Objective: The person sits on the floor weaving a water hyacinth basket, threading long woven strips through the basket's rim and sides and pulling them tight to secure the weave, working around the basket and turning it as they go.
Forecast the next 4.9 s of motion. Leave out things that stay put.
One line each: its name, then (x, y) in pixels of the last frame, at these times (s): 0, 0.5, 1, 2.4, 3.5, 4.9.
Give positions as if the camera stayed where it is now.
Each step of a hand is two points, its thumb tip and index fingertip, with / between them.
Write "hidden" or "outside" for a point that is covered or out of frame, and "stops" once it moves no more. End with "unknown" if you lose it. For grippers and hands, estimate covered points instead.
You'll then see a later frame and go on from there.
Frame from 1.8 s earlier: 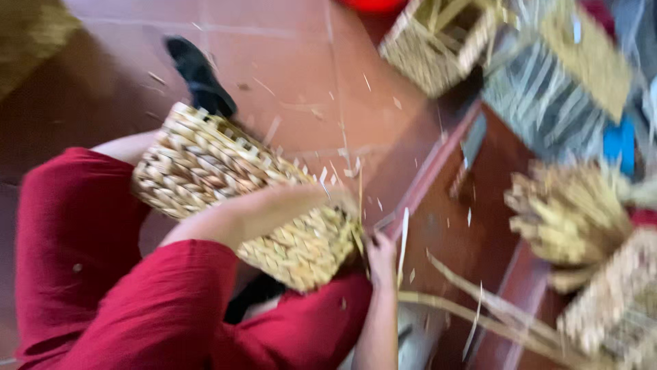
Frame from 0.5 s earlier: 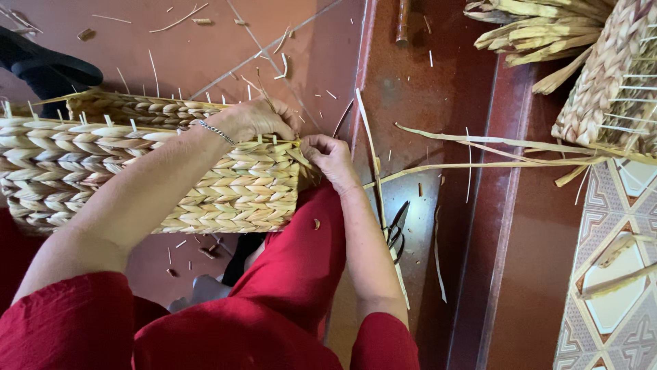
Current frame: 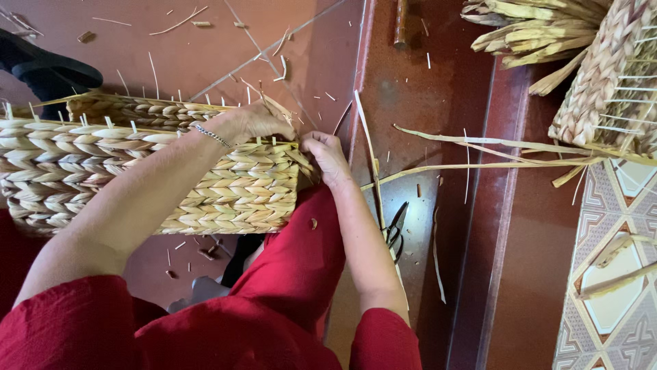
woven water hyacinth basket: (154, 168) (157, 168) (158, 169) (169, 170) (226, 213) (192, 216)
water hyacinth weaving strip: hidden (267, 98) (272, 104) (270, 107) (47, 206) (121, 173)
left hand: (303, 140)/(300, 138) (296, 128)/(294, 130) (302, 145)/(303, 141) (295, 141)/(287, 143) (152, 205)/(151, 213) (165, 240)/(185, 237)
right hand: (302, 142)/(298, 142) (310, 148)/(306, 140) (303, 169)/(302, 148) (303, 172)/(304, 152) (183, 301)/(207, 262) (167, 265)/(154, 262)

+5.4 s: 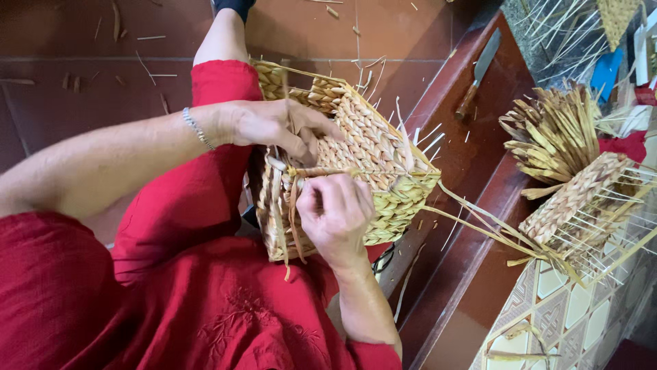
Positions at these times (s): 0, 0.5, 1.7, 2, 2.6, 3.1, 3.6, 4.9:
water hyacinth weaving strip: (289, 115) (334, 218) (333, 202) (327, 194) (343, 206) (337, 206) (320, 179) (326, 203)
left hand: (301, 160)/(338, 139) (284, 162)/(296, 155) (307, 174)/(299, 170) (311, 168)/(313, 157) (310, 168)/(311, 159) (304, 168)/(307, 162) (297, 153)/(292, 158) (304, 170)/(315, 172)
right hand: (315, 185)/(317, 187) (385, 253)/(388, 252) (350, 212)/(358, 211) (293, 245)/(321, 210) (278, 221)/(302, 213) (283, 217)/(299, 199) (346, 191)/(351, 185) (340, 198)/(338, 190)

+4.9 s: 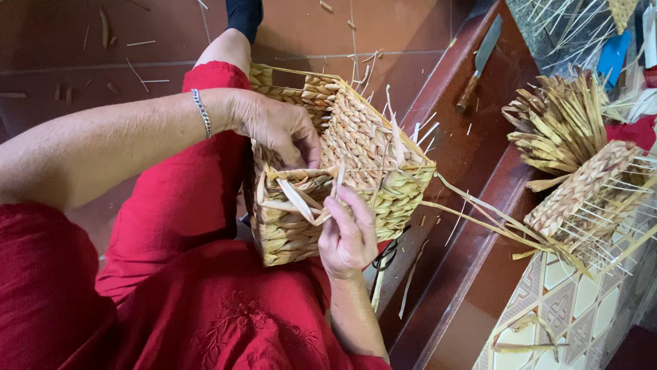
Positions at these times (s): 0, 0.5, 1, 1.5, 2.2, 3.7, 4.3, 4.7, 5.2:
water hyacinth weaving strip: (320, 211) (300, 203) (291, 205) (289, 201) (299, 161) (330, 139) (311, 177) (311, 174) (311, 170)
left hand: (298, 177)/(310, 178) (294, 183)/(311, 180) (294, 181)/(310, 181) (291, 182)/(306, 183) (305, 137)/(295, 132) (336, 123)/(344, 129) (303, 165)/(312, 165) (305, 171)/(304, 172) (304, 177)/(311, 181)
right hand: (335, 204)/(332, 198) (303, 200)/(303, 196) (307, 200)/(305, 197) (300, 200)/(306, 189) (299, 196)/(311, 192) (302, 206)/(322, 183) stops

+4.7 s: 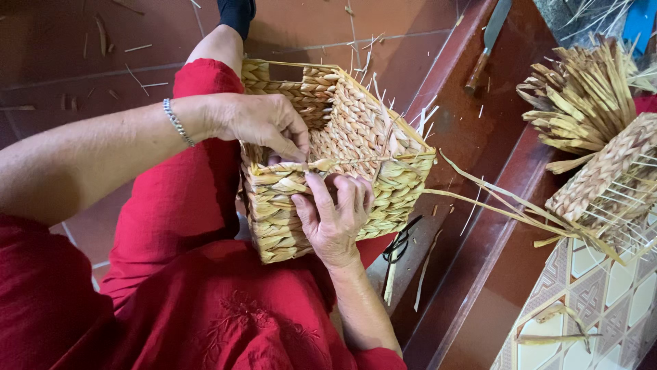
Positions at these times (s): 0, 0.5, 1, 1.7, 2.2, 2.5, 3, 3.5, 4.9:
water hyacinth weaving strip: (305, 164) (304, 160) (308, 160) (298, 176) (292, 174) (318, 182) (327, 180) (331, 174) (312, 203)
left hand: (299, 162)/(299, 163) (297, 168)/(306, 172) (303, 171)/(306, 173) (280, 180)/(281, 180) (275, 179)/(294, 170) (285, 179)/(297, 150) (297, 162)/(305, 160) (299, 160)/(301, 163) (276, 174)/(277, 167)
right hand: (292, 195)/(310, 173) (295, 196)/(311, 174) (312, 179)/(315, 175) (299, 190)/(312, 183) (300, 185)/(308, 189) (332, 193)/(338, 196) (318, 187)/(340, 173) (346, 170)/(354, 171) (350, 223)/(346, 214)

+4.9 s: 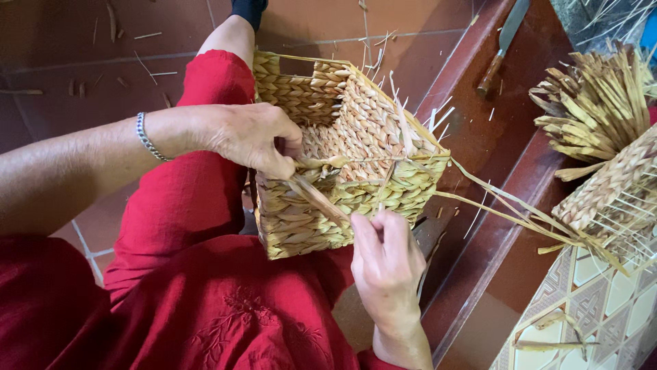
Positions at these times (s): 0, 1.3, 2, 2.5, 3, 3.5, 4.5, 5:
water hyacinth weaving strip: (322, 202) (313, 215) (289, 201) (293, 201) (289, 198) (293, 183) (344, 145) (320, 146)
left hand: (287, 171)/(287, 164) (288, 177)/(296, 170) (280, 168)/(302, 172) (283, 173)/(302, 174) (286, 173)/(302, 172) (290, 140)/(290, 139) (314, 160)/(315, 160) (302, 157)/(321, 157)
right hand: (361, 224)/(357, 216) (325, 211)/(333, 214) (297, 191)/(299, 182) (291, 190)/(301, 175) (295, 193)/(298, 171) (288, 190)/(300, 179) (291, 189)/(305, 182) (294, 190)/(304, 187)

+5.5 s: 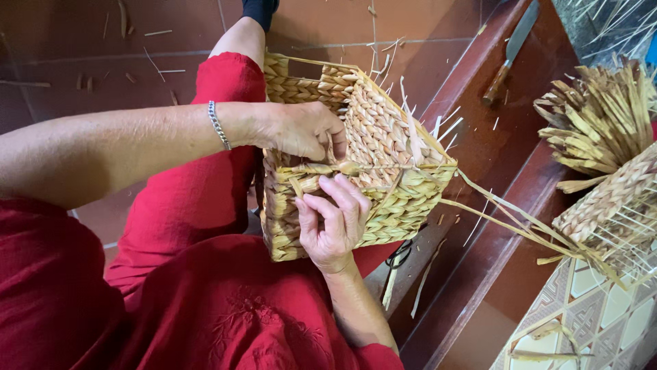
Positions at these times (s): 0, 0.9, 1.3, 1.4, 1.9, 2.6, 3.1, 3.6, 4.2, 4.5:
water hyacinth weaving strip: (331, 149) (268, 145) (292, 160) (343, 156) (310, 135) (309, 157) (318, 170) (321, 175) (355, 185) (348, 184)
left hand: (314, 158)/(333, 158) (263, 154)/(259, 140) (323, 162)/(313, 167) (326, 163)/(326, 167) (342, 127)/(343, 131) (311, 170)/(319, 175) (312, 164)/(312, 173) (312, 174)/(318, 175) (314, 168)/(321, 161) (317, 168)/(317, 164)
right hand: (299, 196)/(311, 196) (302, 193)/(314, 195) (300, 197)/(312, 195) (299, 198)/(311, 195) (295, 199)/(322, 178) (296, 198)/(321, 182) (319, 182)/(332, 177) (317, 182)/(326, 183) (379, 195)/(388, 199) (361, 192)/(379, 183)

